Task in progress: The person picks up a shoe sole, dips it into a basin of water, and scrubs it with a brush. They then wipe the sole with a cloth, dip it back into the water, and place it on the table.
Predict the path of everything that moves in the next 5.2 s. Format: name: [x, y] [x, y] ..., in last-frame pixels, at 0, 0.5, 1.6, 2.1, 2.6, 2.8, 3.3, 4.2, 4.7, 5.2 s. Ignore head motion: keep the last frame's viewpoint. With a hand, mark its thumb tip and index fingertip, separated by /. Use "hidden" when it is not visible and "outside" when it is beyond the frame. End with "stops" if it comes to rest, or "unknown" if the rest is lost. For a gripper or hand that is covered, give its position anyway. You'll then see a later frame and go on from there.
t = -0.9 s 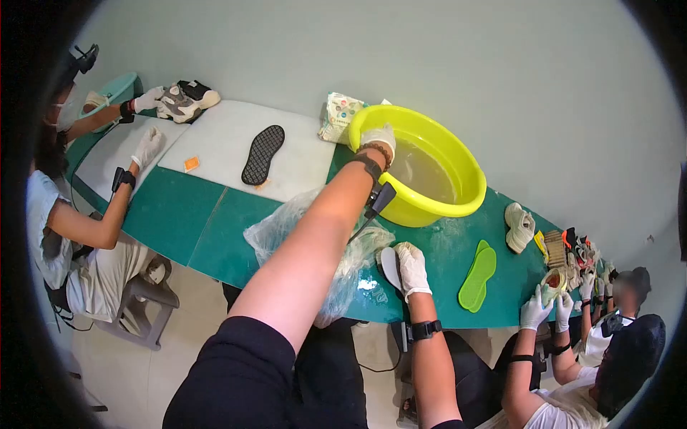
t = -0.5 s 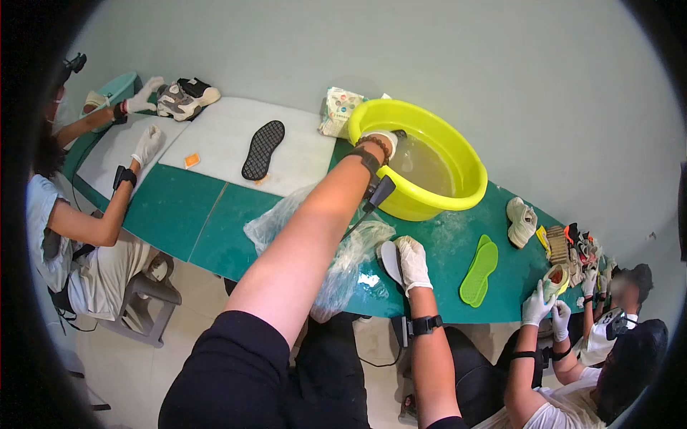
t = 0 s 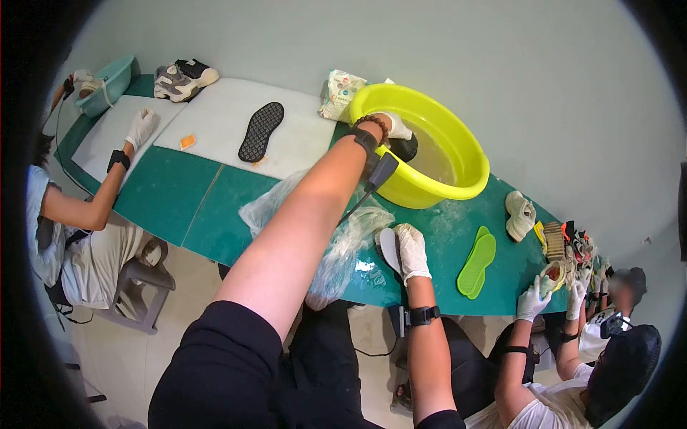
black patterned shoe insole: [404, 146] [397, 122] [401, 128] [402, 126] [405, 106] [403, 101] [404, 103] [402, 123] [409, 122] [389, 124]
left hand: [409, 137]/[400, 129] [402, 117]/[400, 109] [405, 130]/[405, 121] [409, 122]/[404, 112] [409, 116]/[400, 116] [404, 107]/[398, 109] [410, 112]/[400, 110] [409, 135]/[404, 113] [414, 136]/[403, 127] [405, 105]/[399, 104]

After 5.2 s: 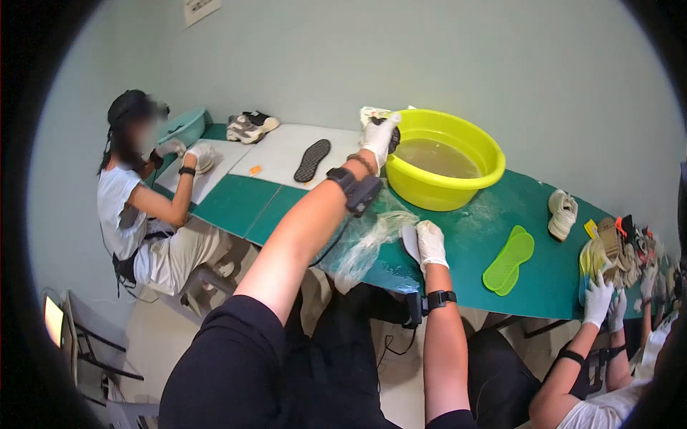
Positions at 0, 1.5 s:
black patterned shoe insole: [392, 136] [361, 210]
left hand: [399, 118]/[398, 120] [346, 206]/[340, 196]

